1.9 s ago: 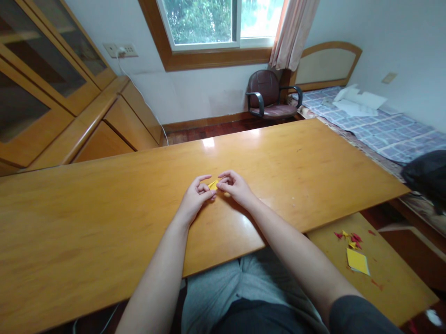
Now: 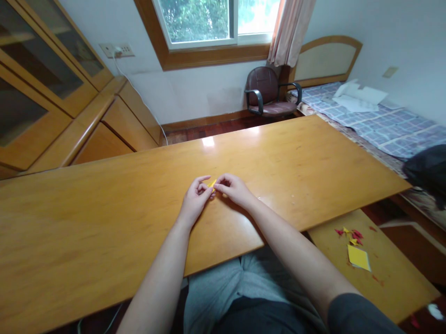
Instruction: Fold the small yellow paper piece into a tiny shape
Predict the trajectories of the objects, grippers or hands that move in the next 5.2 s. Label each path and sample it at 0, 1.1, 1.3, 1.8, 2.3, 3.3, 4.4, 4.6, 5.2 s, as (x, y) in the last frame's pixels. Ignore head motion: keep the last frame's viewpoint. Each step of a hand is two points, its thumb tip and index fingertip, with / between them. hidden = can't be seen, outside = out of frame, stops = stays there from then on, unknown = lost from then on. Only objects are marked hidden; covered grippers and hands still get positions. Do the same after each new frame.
left hand: (216, 187)/(211, 179) (211, 187)/(210, 187) (213, 187)/(213, 188) (211, 187)/(211, 187) (211, 188)/(212, 187) (215, 189)/(208, 179) stops
right hand: (214, 187)/(216, 188) (214, 185)/(215, 187) (214, 184)/(215, 186) (214, 184)/(213, 184) (215, 184)/(215, 185) (216, 185)/(216, 185) (216, 184)/(218, 179) stops

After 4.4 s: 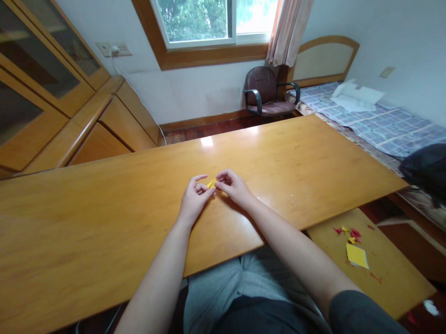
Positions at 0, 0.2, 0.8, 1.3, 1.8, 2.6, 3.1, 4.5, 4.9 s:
left hand: (216, 189)/(207, 178) (216, 188)/(207, 178) (217, 188)/(208, 178) (218, 190)/(209, 178) (216, 189)/(209, 177) (216, 189)/(206, 175) (213, 188)/(205, 176) (209, 184)/(207, 184) (212, 187)/(210, 186)
right hand: (215, 184)/(217, 179) (216, 184)/(218, 177) (216, 184)/(218, 177) (217, 183)/(219, 177) (216, 183)/(219, 177) (216, 185)/(218, 177) (216, 186)/(216, 179) (211, 188)/(212, 192) (213, 192)/(214, 194)

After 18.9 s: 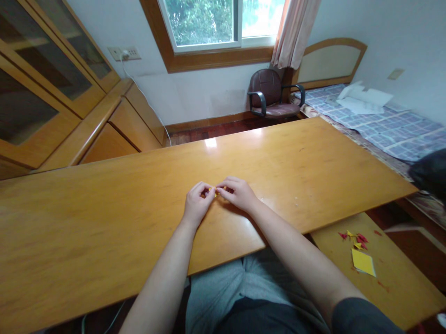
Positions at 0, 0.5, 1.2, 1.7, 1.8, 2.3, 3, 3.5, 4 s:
left hand: (214, 189)/(213, 194) (214, 190)/(213, 195) (214, 189)/(214, 194) (214, 189)/(214, 194) (215, 189)/(215, 194) (214, 189)/(214, 193) (215, 189)/(213, 183) stops
right hand: (218, 190)/(216, 191) (217, 191)/(216, 191) (218, 191)/(216, 190) (220, 189)/(217, 190) (221, 188)/(218, 189) (222, 189)/(217, 189) (218, 190)/(218, 187) (219, 188)/(222, 177) (220, 187)/(223, 180)

